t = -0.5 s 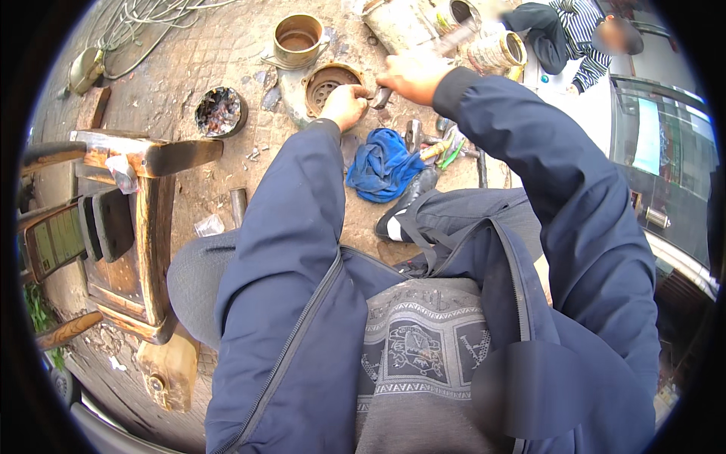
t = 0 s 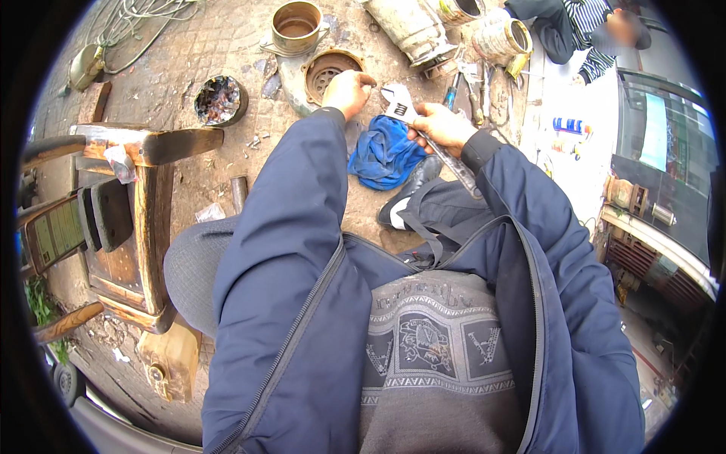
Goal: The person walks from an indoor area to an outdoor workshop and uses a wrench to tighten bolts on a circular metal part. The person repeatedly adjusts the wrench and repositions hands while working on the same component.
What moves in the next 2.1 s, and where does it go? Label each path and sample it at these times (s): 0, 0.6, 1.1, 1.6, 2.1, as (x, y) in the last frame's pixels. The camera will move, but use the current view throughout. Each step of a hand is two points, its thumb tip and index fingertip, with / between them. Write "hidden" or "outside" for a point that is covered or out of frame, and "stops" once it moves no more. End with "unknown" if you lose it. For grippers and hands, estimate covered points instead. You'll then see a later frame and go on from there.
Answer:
silver adjustable wrench: (434, 144) (416, 147) (374, 36) (415, 28) (451, 48)
right hand: (408, 119)/(405, 123) (393, 121)/(389, 122) (372, 77)/(373, 67) (385, 65)/(391, 63) (412, 65)/(416, 67)

